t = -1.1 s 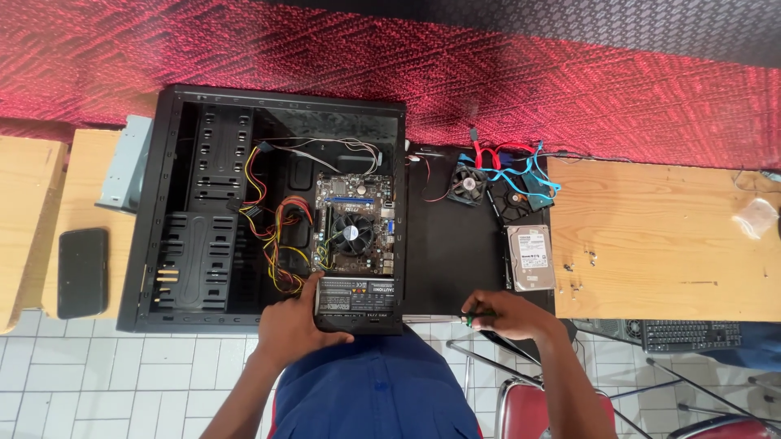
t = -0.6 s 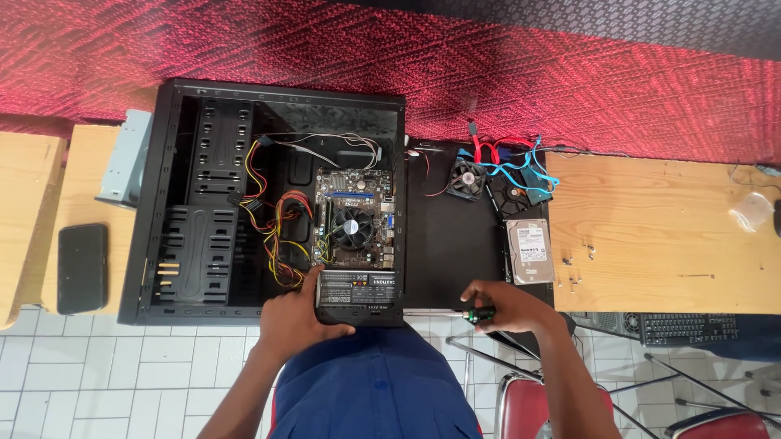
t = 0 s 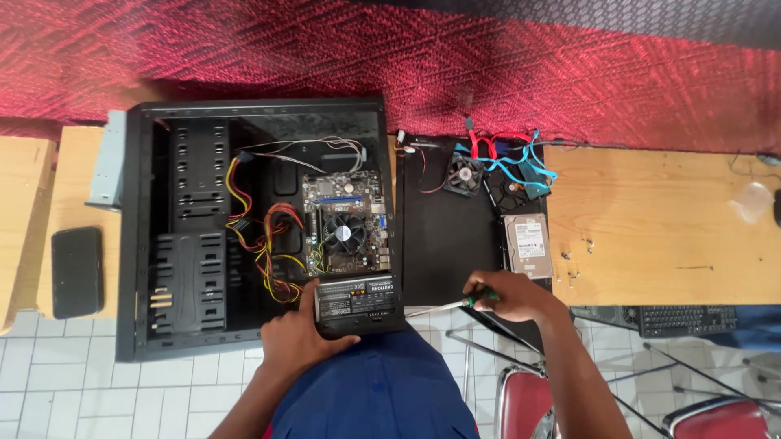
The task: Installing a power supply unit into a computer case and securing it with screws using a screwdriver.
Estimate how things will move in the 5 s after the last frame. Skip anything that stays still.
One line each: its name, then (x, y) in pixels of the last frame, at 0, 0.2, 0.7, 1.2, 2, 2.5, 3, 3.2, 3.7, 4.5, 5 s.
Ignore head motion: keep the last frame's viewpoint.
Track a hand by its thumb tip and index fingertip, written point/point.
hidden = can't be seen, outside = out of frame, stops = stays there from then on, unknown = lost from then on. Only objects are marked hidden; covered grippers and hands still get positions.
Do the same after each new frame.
open black computer case: (259, 227) (259, 230) (258, 232) (265, 204) (269, 207) (270, 208) (272, 206) stops
left hand: (357, 337)/(312, 279) (358, 338)/(309, 281) (341, 342)/(312, 282) (337, 323)/(312, 266) (343, 338)/(321, 273) stops
right hand: (478, 306)/(468, 294) (478, 302)/(468, 291) (479, 299)/(466, 289) (478, 314)/(470, 301) (470, 315)/(470, 305) (474, 333)/(468, 303) (474, 319)/(469, 304) (470, 317)/(469, 305) (475, 325)/(470, 300) (476, 336)/(469, 291) (472, 316)/(470, 291)

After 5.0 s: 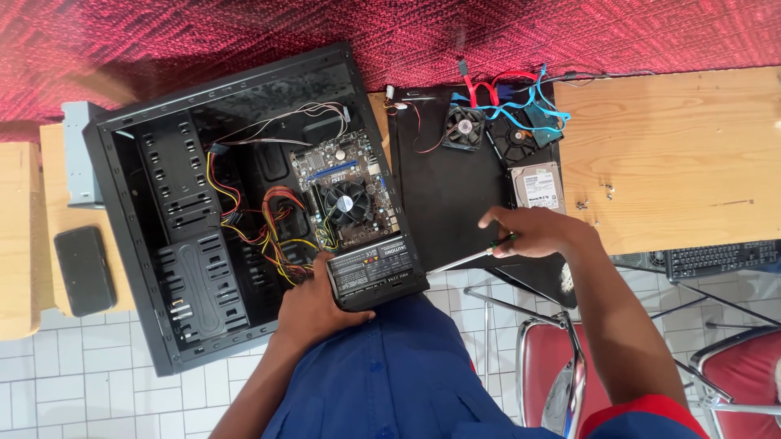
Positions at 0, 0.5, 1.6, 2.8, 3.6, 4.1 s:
green-handled screwdriver: (487, 252) (487, 251) (488, 254) (490, 260) (529, 224) (462, 269)
right hand: (497, 254)/(488, 229) (495, 255)/(493, 247) (487, 264)/(495, 247) (495, 263)/(501, 258) (541, 239)/(527, 218) (455, 274)/(467, 271)

